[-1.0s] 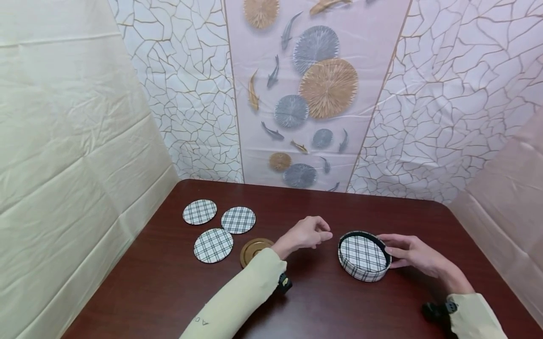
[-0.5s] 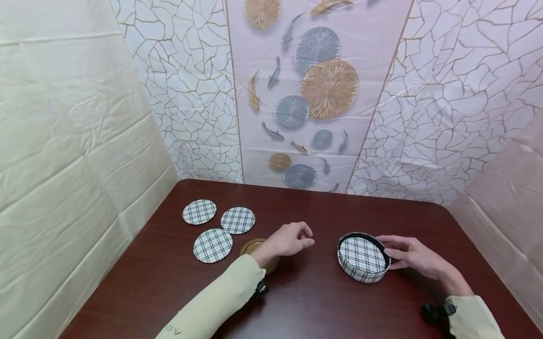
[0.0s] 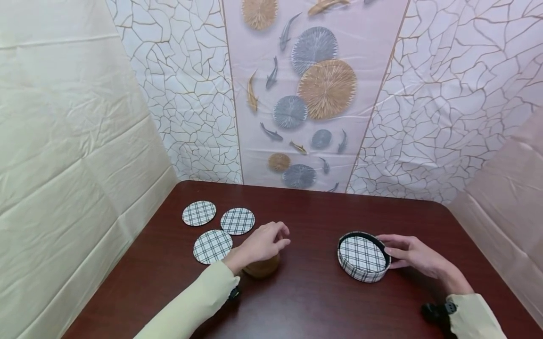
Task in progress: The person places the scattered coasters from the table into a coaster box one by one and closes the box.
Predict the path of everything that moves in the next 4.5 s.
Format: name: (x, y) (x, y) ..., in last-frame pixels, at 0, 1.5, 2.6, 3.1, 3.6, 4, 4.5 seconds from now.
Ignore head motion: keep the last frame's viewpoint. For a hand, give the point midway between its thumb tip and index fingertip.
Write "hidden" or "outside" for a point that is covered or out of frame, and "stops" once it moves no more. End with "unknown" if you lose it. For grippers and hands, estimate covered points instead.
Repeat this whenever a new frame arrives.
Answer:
round plaid coaster: (212, 247) (214, 247) (214, 246) (216, 241) (220, 237) (229, 233) (249, 230)
left hand: (294, 237) (217, 235) (215, 234) (218, 224) (221, 219) (229, 215) (246, 213)

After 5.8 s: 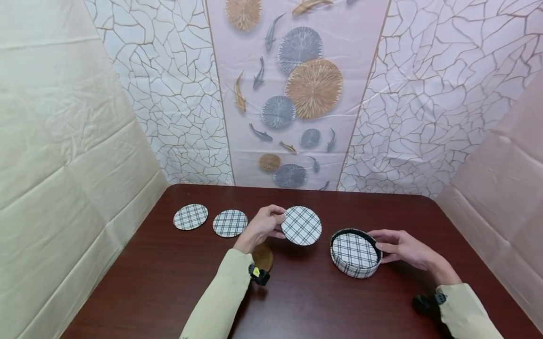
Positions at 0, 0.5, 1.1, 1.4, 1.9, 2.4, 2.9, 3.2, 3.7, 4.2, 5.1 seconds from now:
round plaid coaster: (301, 226) (322, 231) (339, 236) (347, 242) (355, 246) (354, 251) stops
left hand: (292, 214) (311, 219) (329, 225) (337, 228) (345, 232) (335, 227) (308, 221) (293, 218) (268, 216) (247, 212) (232, 216)

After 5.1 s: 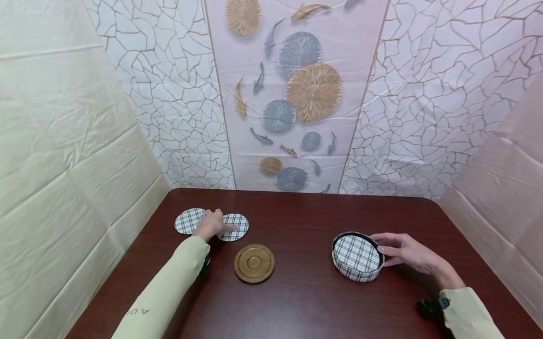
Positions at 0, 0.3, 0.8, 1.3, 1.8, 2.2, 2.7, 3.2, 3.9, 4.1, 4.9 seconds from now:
round plaid coaster: (232, 227) (232, 229) (232, 226) (234, 224) (239, 222) (254, 222) (277, 221) (300, 224) (330, 232) (338, 237) (358, 248)
left hand: (234, 219) (232, 220) (229, 213) (229, 216) (233, 208) (248, 209) (267, 211) (290, 215) (318, 223) (325, 227) (346, 234)

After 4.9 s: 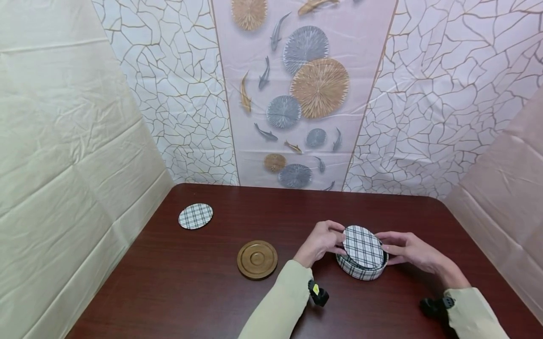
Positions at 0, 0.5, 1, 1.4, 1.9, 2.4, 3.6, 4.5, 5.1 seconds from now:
left hand: (350, 233) (345, 229) (322, 222) (299, 217) (267, 214) (237, 209) (196, 215) (195, 209) (195, 201)

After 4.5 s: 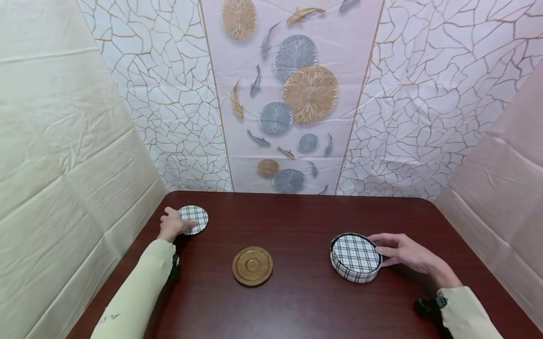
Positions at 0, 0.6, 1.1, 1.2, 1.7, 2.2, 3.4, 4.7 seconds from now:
round plaid coaster: (192, 219) (196, 215) (210, 214) (214, 213) (236, 210) (265, 211) (322, 225) (356, 250)
left hand: (188, 216) (188, 207) (202, 208) (206, 207) (227, 203) (257, 204) (312, 217) (344, 237)

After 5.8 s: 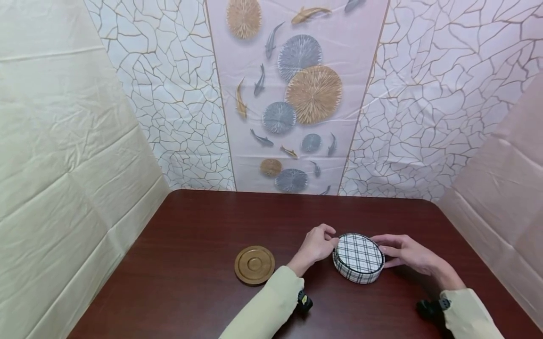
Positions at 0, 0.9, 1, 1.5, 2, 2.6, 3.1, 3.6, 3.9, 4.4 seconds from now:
round wooden lid: (255, 265) (255, 265) (255, 265) (255, 265) (254, 264) (255, 260) (258, 258) (264, 254) (270, 251) (297, 245)
left hand: (341, 235) (293, 231) (287, 232) (266, 240) (259, 250) (257, 247) (260, 245) (266, 237) (273, 233) (295, 227)

